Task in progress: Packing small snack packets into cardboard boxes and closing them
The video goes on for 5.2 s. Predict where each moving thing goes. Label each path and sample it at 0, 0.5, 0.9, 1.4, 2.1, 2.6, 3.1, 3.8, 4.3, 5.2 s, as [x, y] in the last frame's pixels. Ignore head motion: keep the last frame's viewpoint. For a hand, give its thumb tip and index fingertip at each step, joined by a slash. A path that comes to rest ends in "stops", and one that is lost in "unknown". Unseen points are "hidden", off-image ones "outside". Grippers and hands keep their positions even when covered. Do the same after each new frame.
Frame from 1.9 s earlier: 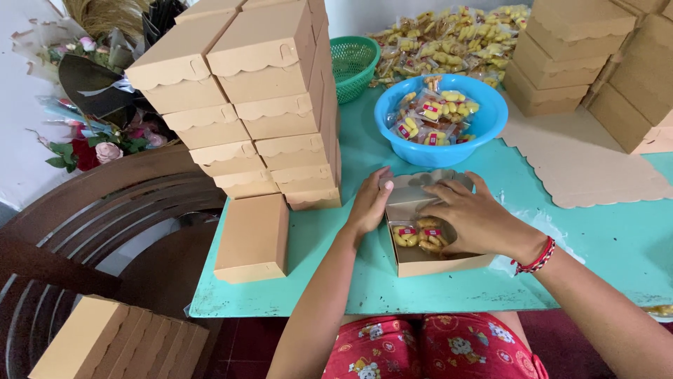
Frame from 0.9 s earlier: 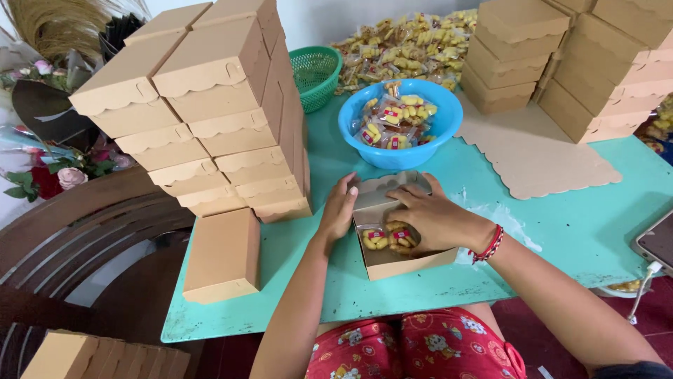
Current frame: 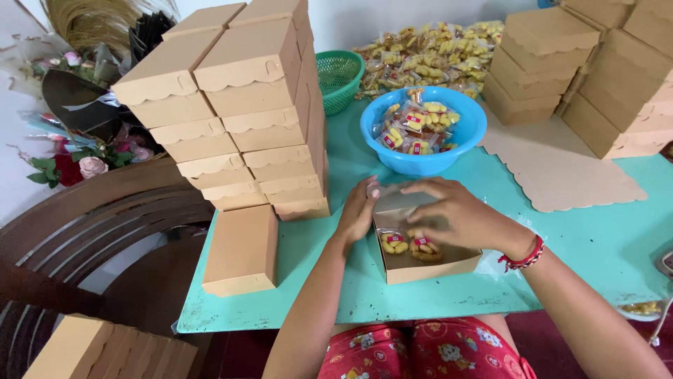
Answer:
clear packet of orange-red snacks with red label: hidden hidden hidden hidden hidden hidden hidden [431, 134] [443, 126] [443, 127]
right hand: [418, 234]/[406, 222] [435, 152]/[432, 147] [438, 132]/[435, 131] [438, 134]/[432, 137] [440, 136]/[432, 128] [446, 138]/[427, 128] [447, 140]/[420, 125] [437, 135]/[423, 123] [448, 117]/[445, 118] [450, 107]/[443, 107]

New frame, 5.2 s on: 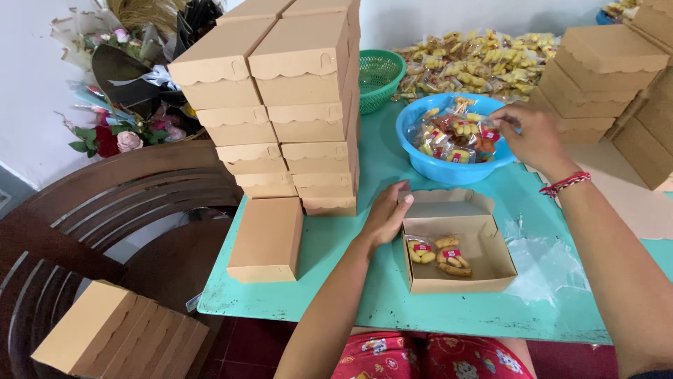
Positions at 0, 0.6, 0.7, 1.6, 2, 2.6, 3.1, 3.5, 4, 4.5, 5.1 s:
clear packet of orange-red snacks with red label: [486, 140] [482, 145] [484, 143] [485, 141] [487, 141] [460, 209] [476, 249] [476, 251] [477, 251] [475, 250] [471, 251]
right hand: [496, 120]/[488, 119] [499, 132]/[487, 124] [500, 129]/[490, 119] [476, 160]/[485, 120] [476, 160]/[486, 119] [459, 236]/[443, 187] [478, 265]/[454, 230] [481, 265]/[464, 233] [482, 266]/[468, 236] [481, 263]/[463, 234] [482, 262]/[463, 242]

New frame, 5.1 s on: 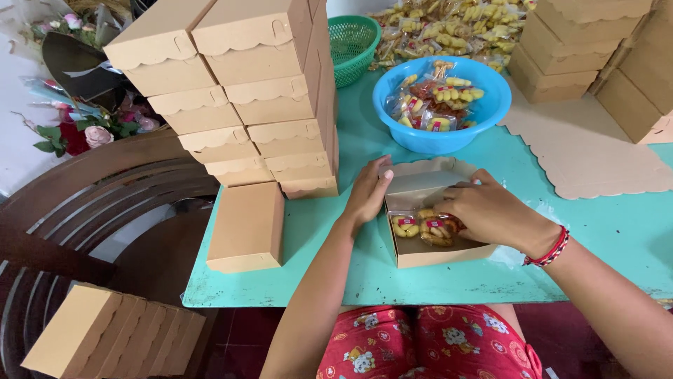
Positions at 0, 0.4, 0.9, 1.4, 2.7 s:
right hand: [464, 234]/[445, 215] [451, 240]/[434, 214] [446, 242]/[428, 212] [450, 242]/[432, 214] [472, 155]/[484, 150]

